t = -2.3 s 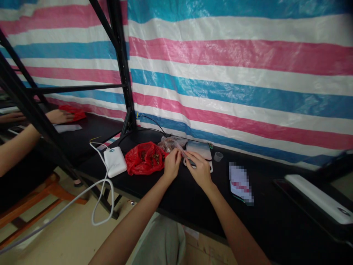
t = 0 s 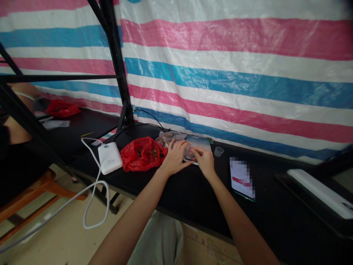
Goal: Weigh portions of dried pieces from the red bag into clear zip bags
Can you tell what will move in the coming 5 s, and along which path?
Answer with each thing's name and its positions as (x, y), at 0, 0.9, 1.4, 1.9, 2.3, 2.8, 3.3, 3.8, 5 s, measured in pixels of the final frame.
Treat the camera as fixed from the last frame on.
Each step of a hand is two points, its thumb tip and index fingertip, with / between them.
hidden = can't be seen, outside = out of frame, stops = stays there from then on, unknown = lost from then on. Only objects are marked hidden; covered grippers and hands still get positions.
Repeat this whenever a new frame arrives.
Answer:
red plastic bag of dried pieces: (143, 154) (143, 154) (143, 154) (143, 154) (143, 154) (143, 154) (136, 153) (147, 155) (151, 155)
clear zip bag: (189, 152) (188, 152) (188, 153) (197, 144) stops
small clear plastic cup: (218, 152) (218, 152) (218, 152) (218, 150) (218, 149) (209, 143) (147, 150) (149, 156) (166, 149)
left hand: (195, 161)/(191, 144) (191, 157)/(190, 147) (192, 158)/(189, 147) (188, 150)/(185, 141) (175, 146)/(176, 141) (166, 151)/(168, 143) (144, 156)/(143, 149) (146, 151)/(145, 147) (140, 152)/(144, 136)
right hand: (192, 149)/(190, 150) (188, 150)/(188, 151) (190, 150)/(191, 152) (209, 137)/(210, 141) (218, 153)/(222, 142) (208, 142)/(215, 135) (148, 151)/(153, 143) (149, 162)/(147, 150) (166, 147)/(166, 146)

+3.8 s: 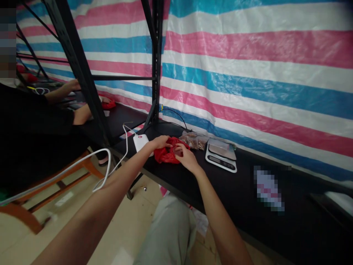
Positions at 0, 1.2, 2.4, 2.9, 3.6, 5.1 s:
red plastic bag of dried pieces: (168, 151) (172, 152) (179, 148) (176, 148) (176, 148) (167, 142)
small clear plastic cup: (178, 150) (194, 147) (194, 144) (190, 143) (196, 143) (175, 151)
left hand: (172, 147)/(171, 143) (168, 147)/(172, 133) (178, 130)/(182, 126) (168, 133)/(170, 135) (178, 135)/(181, 132) (164, 134)/(166, 135)
right hand: (176, 156)/(175, 145) (193, 145)/(191, 145) (193, 144)/(193, 142) (189, 143)/(189, 140) (194, 142)/(193, 139) (173, 155)/(174, 145)

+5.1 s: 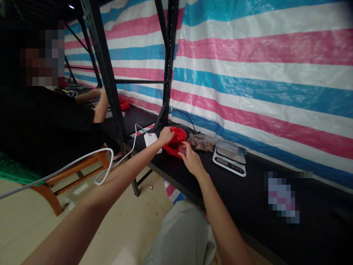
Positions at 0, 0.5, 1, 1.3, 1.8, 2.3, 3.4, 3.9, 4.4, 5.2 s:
left hand: (173, 133)/(174, 134) (175, 145)/(174, 143) (174, 139)/(175, 141) (175, 140)/(176, 141) (173, 140)/(174, 139) (179, 134)/(181, 135) (179, 146)/(176, 140) (178, 143)/(177, 142) (182, 138)/(181, 140) (185, 135)/(182, 136)
right hand: (180, 153)/(182, 143) (184, 155)/(189, 148) (185, 150)/(185, 143) (183, 150)/(184, 143) (186, 150)/(185, 145) (185, 150)/(185, 144) (186, 151)/(188, 145) (187, 152)/(190, 148) (186, 152)/(188, 146) (186, 151)/(188, 146)

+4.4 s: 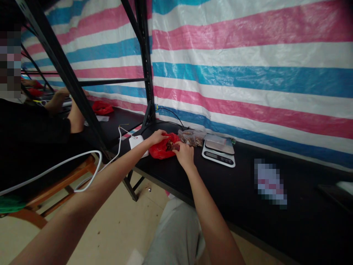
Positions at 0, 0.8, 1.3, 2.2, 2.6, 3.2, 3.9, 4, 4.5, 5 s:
red plastic bag of dried pieces: (163, 146) (164, 144) (162, 144) (157, 142) (157, 142) (157, 142) (157, 142) (157, 142) (157, 142) (156, 148)
small clear plastic cup: (175, 147) (176, 146) (175, 146) (238, 132) (236, 133) (228, 134) (235, 133) (241, 132) (231, 134) (172, 142)
left hand: (169, 137)/(168, 139) (171, 134)/(169, 135) (165, 134)/(165, 135) (225, 148)/(229, 134) (224, 145)/(227, 137) (220, 138)/(218, 133) (223, 134)/(219, 130) (228, 134)/(224, 129) (196, 129)/(197, 123) (167, 143)/(170, 134)
right hand: (174, 151)/(175, 145) (174, 150)/(175, 144) (173, 148)/(174, 143) (240, 135)/(241, 128) (239, 135)/(239, 132) (227, 135)/(231, 131) (238, 133)/(242, 127) (244, 133)/(249, 127) (232, 135)/(235, 133) (172, 144)/(173, 133)

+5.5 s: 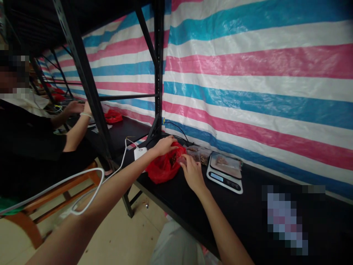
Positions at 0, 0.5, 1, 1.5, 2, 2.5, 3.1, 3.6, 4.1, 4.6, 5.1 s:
red plastic bag of dried pieces: (164, 165) (172, 165) (167, 172) (171, 175) (176, 168) (175, 168) (175, 167) (174, 161) stops
small clear plastic cup: (181, 160) (184, 167) (179, 168) (183, 169) (184, 164) (184, 164) (185, 164) (204, 155) (260, 163) (254, 162) (244, 159)
left hand: (178, 147)/(176, 145) (181, 148)/(178, 141) (175, 155)/(174, 156) (175, 156)/(174, 157) (181, 150)/(182, 152) (182, 150)/(183, 151) (179, 151)/(182, 151) (173, 147)/(172, 141) (231, 169)/(234, 154) (240, 166)/(240, 155) (236, 166)/(235, 158)
right hand: (182, 163)/(180, 156) (183, 168)/(182, 163) (178, 172)/(179, 166) (180, 172)/(181, 167) (183, 168)/(184, 161) (182, 167)/(185, 160) (183, 167)/(183, 159) (201, 155)/(204, 148) (259, 166)/(274, 163) (256, 164)/(259, 158) (246, 162)/(245, 153)

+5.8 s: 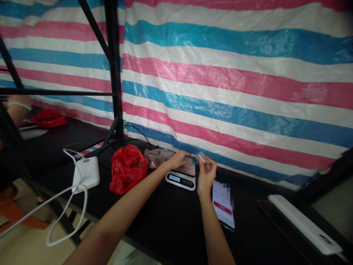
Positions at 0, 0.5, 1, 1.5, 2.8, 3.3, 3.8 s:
red plastic bag of dried pieces: (129, 169) (128, 171) (127, 179) (146, 180) (144, 175) stops
small clear plastic cup: (202, 158) (162, 155) (136, 173) (149, 173) (151, 170) stops
left hand: (191, 163)/(193, 155) (139, 160)/(145, 152) (130, 162)/(131, 161) (139, 169)/(142, 164) (144, 159)/(146, 159) (146, 162)/(146, 164) (146, 161)/(148, 160)
right hand: (202, 160)/(206, 158) (164, 159)/(160, 150) (137, 175)/(135, 170) (152, 174)/(151, 172) (149, 174)/(149, 166) stops

